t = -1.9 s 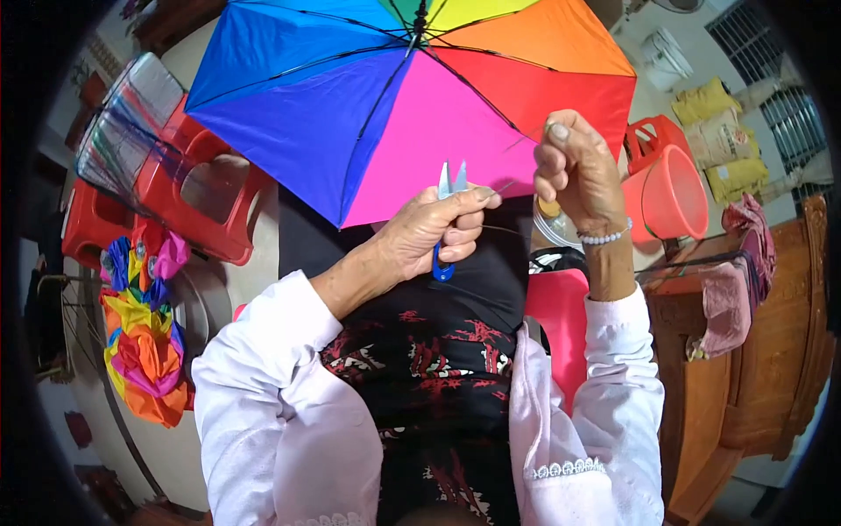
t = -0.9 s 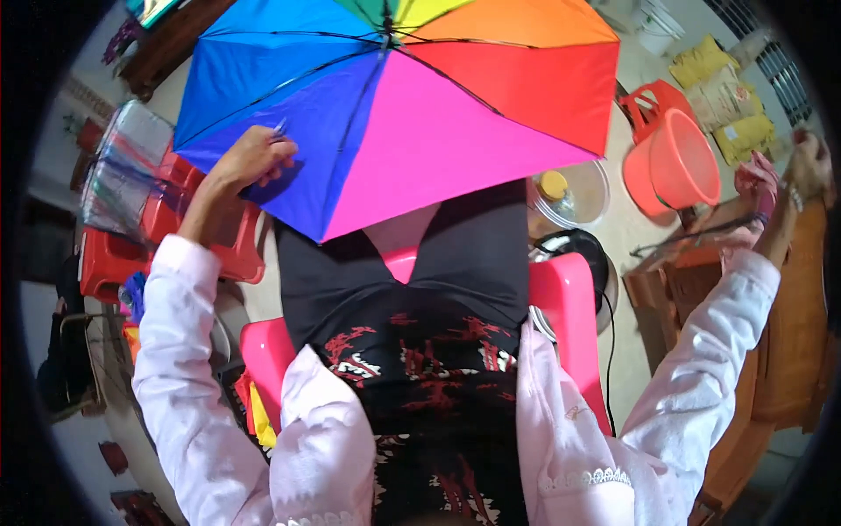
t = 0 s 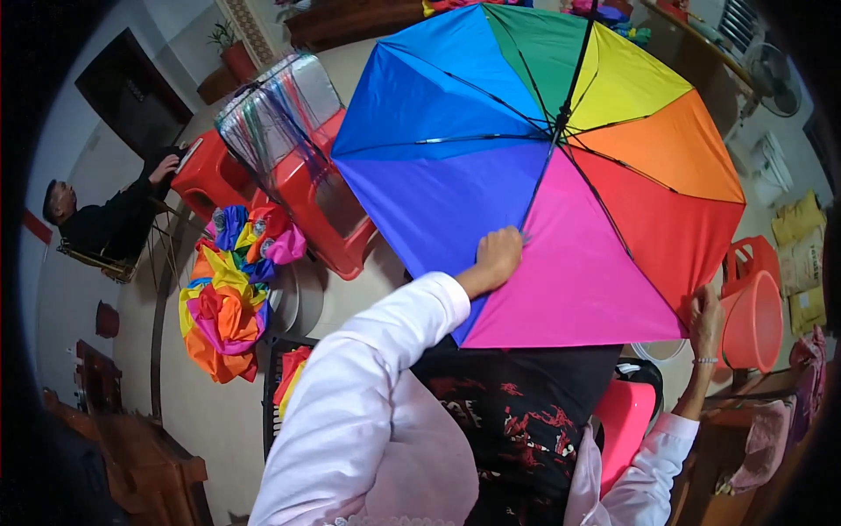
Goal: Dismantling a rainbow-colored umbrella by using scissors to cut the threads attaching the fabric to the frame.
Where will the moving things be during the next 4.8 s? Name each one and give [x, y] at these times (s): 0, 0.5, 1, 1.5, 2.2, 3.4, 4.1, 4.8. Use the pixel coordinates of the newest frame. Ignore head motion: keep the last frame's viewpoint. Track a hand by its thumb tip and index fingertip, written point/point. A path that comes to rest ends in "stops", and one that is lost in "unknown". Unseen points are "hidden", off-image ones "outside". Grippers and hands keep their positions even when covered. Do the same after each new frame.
rainbow-colored umbrella: [552, 151] [559, 148] [556, 153] [547, 196] [540, 207] stops
blue-handled scissors: [523, 238] [507, 245] [491, 252] [492, 245] [489, 250] [474, 255] [473, 257] [479, 252]
sewing needle with thread: [709, 230] [589, 194] [551, 223] [519, 247] [510, 246] stops
left hand: [514, 242]/[509, 245] [518, 256]/[510, 256] [503, 258]/[500, 268] [505, 249]/[506, 260] [505, 245]/[507, 254] [489, 240]/[491, 245] [487, 241]/[490, 245] [497, 243]/[498, 252]
right hand: [703, 297]/[703, 296] [599, 197]/[598, 196] [536, 239]/[535, 243] [526, 251]/[523, 248] [517, 247]/[514, 249] [517, 255]/[508, 250] [517, 251]/[507, 248] [512, 248]/[508, 251]

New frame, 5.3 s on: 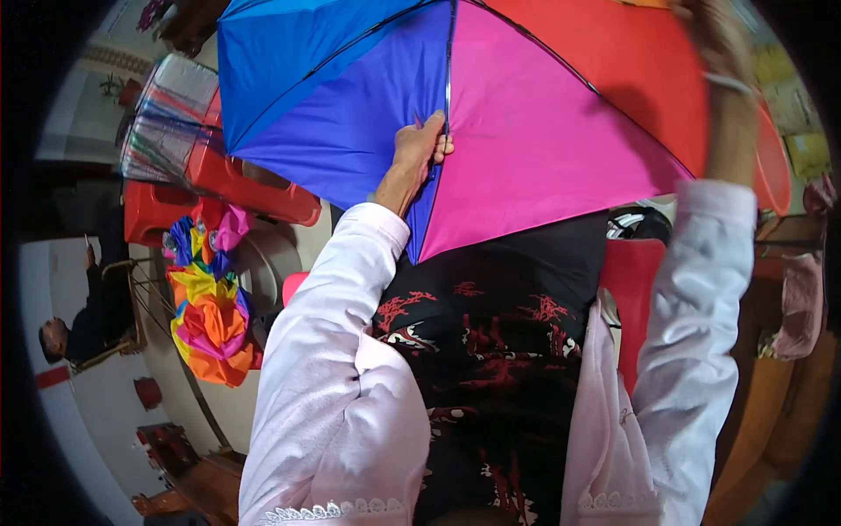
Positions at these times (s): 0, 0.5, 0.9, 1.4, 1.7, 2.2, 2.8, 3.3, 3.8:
rainbow-colored umbrella: [456, 63] [479, 54] [473, 56] [471, 59] stops
blue-handled scissors: [422, 129] [426, 128] [430, 127] [428, 129] [427, 136] [426, 147] [422, 144] [424, 138] [430, 137]
sewing needle with thread: [571, 81] [735, 70] [477, 113] [458, 117] [457, 116] [461, 121] stops
left hand: [466, 107]/[469, 123] [470, 125]/[464, 137] [448, 124]/[452, 133] [449, 121]/[453, 131] [443, 119]/[450, 127] [431, 124]/[438, 129] [431, 123]/[436, 128] [439, 121]/[443, 129] [445, 121]/[449, 130]
right hand: outside [716, 19]/[699, 7] [480, 109]/[481, 106] [466, 117]/[465, 116] [465, 117]/[466, 114] [466, 143]/[473, 119] [459, 143]/[468, 117] [469, 125]/[471, 121] [460, 120]/[464, 127]

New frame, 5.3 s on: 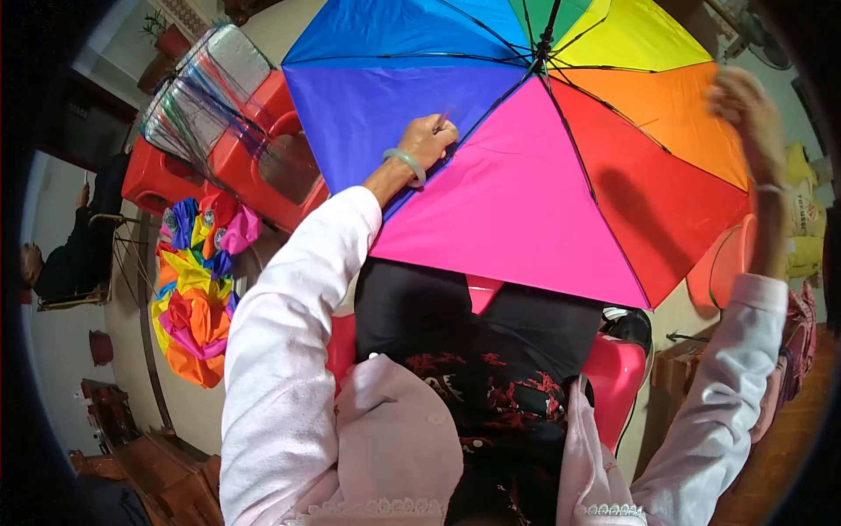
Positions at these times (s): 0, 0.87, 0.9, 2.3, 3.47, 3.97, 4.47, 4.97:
rainbow-colored umbrella: [532, 99] [513, 97] [513, 98] [523, 90] [519, 100] [516, 104] [526, 103] [533, 86]
blue-handled scissors: [440, 125] [420, 132] [420, 132] [411, 123] [445, 140] [433, 154] [453, 157] [390, 141]
sewing needle with thread: [710, 105] [453, 152] [460, 148] [456, 147] [740, 164] [732, 176] [743, 179] [683, 164]
left hand: [456, 136]/[453, 137] [439, 134]/[437, 140] [439, 134]/[435, 140] [436, 122]/[437, 131] [454, 153]/[446, 155] [430, 161]/[430, 153] [436, 153]/[435, 156] [382, 141]/[378, 139]
right hand: [728, 76]/[717, 71] [468, 134]/[466, 139] [476, 125]/[472, 131] [466, 161]/[469, 157] [765, 155]/[759, 149] [796, 179]/[792, 178] [818, 207]/[815, 206] [747, 209]/[744, 208]

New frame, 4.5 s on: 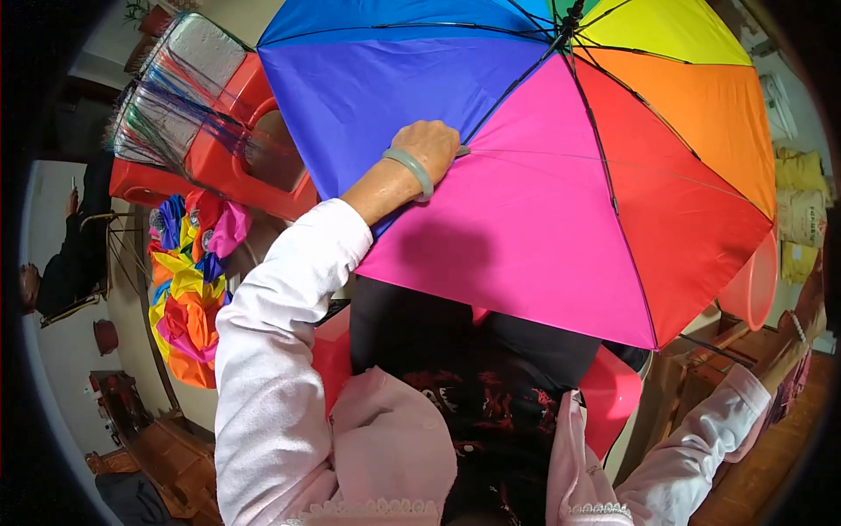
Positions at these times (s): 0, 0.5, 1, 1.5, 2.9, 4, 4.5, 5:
rainbow-colored umbrella: [547, 95] [558, 79] [534, 76] [524, 99] [504, 121] [508, 121] [511, 119] [513, 115]
blue-handled scissors: [459, 151] [386, 131] [469, 161] [448, 154] [439, 163] [432, 166] [448, 160] [459, 157]
sewing needle with thread: [769, 210] [712, 187] [623, 164] [510, 152] [471, 166] [469, 159] [603, 188] [754, 254]
left hand: [439, 147]/[438, 148] [377, 131]/[373, 128] [471, 177]/[453, 169] [466, 165]/[461, 174] [463, 162]/[464, 171] [451, 155]/[453, 166] [471, 147]/[469, 164] [483, 164]/[470, 177]

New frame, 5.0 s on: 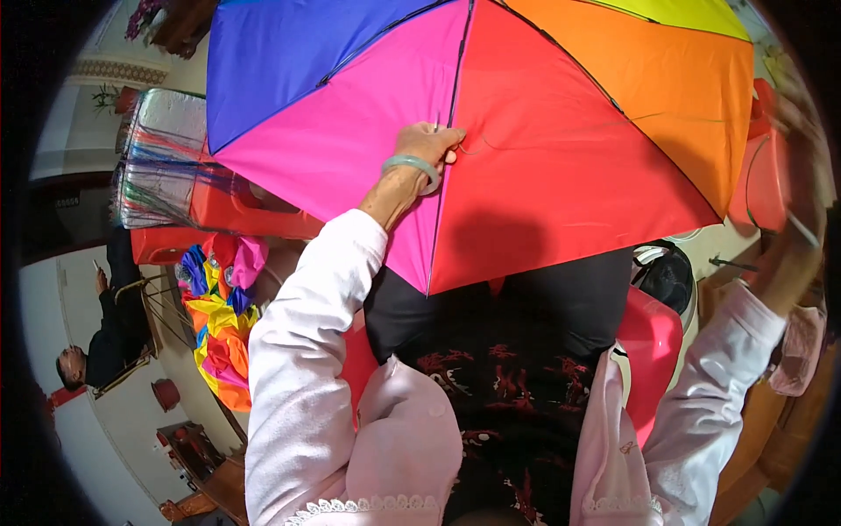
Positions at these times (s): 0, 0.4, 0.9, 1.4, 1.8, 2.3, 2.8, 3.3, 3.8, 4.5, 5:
rainbow-colored umbrella: [473, 72] [472, 67] [468, 64] [468, 65] [471, 67] [469, 68] [468, 60] [473, 57] [470, 57] [485, 34] [481, 32]
blue-handled scissors: [435, 129] [421, 141] [422, 144] [416, 146] [416, 152] [422, 147] [425, 143] [424, 138] [421, 127] [381, 100] [379, 101]
sewing needle with thread: [769, 138] [474, 127] [459, 134] [456, 136] [460, 137] [461, 134] [465, 130] [520, 83] [533, 68] [554, 45] [414, 108]
left hand: [460, 129]/[452, 145] [440, 131]/[447, 137] [438, 133]/[446, 137] [428, 133]/[434, 139] [425, 132]/[434, 139] [435, 131]/[440, 139] [444, 128]/[447, 140] [442, 129]/[447, 139] [450, 137]/[439, 136] [409, 102]/[409, 103] [402, 97]/[405, 102]

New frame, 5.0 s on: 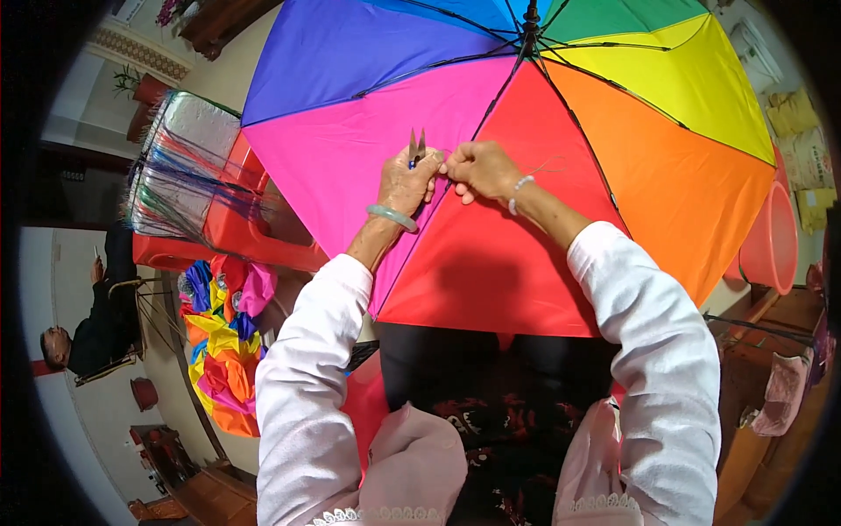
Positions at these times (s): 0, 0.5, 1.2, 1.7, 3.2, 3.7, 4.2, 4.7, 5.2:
blue-handled scissors: [415, 155] [429, 159] [417, 153] [409, 158] [446, 170] [438, 182] [438, 179] [356, 144] [457, 195]
sewing needle with thread: [447, 166] [675, 121] [562, 98] [446, 167] [772, 165] hidden hidden hidden hidden
left hand: [438, 155]/[439, 160] [450, 174]/[440, 179] [445, 160]/[444, 164] [433, 156]/[435, 164] [445, 183]/[441, 175] [424, 190]/[423, 182] [420, 187]/[415, 187] [348, 159]/[339, 155] [455, 206]/[440, 203]
right hand: [453, 169]/[453, 173] [692, 112]/[685, 112] [578, 100]/[577, 103] [452, 151]/[454, 160] [795, 160]/[789, 149] unknown

